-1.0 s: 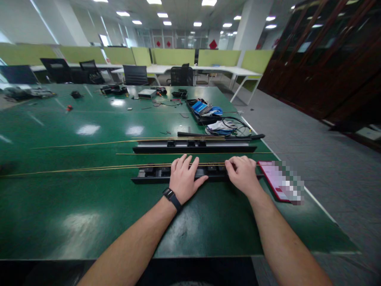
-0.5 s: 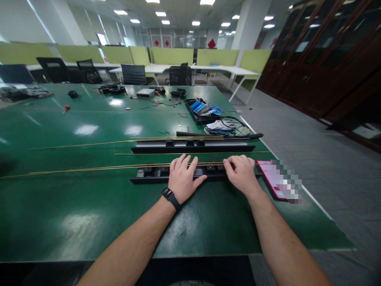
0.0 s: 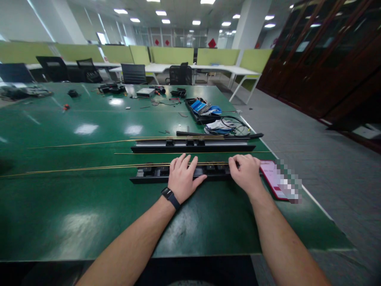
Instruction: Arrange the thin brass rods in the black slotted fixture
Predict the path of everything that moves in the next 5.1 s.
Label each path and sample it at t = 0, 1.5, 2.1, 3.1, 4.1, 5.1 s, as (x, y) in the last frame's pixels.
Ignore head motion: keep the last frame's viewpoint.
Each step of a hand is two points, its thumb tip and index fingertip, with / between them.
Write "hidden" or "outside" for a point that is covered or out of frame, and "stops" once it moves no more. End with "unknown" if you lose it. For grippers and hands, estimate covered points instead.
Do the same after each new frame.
right hand: (230, 159)/(231, 166) (226, 160)/(229, 166) (227, 159)/(226, 159) unknown

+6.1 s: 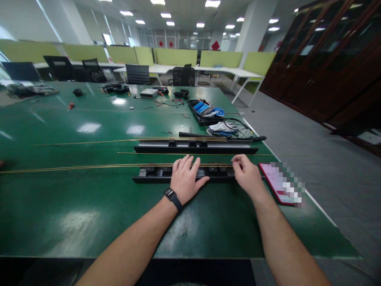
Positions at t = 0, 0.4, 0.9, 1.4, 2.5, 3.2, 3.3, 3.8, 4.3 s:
right hand: (234, 163)/(233, 162) (228, 163)/(226, 163) (228, 164)/(227, 162) (230, 164)/(228, 162) (226, 164)/(227, 164) stops

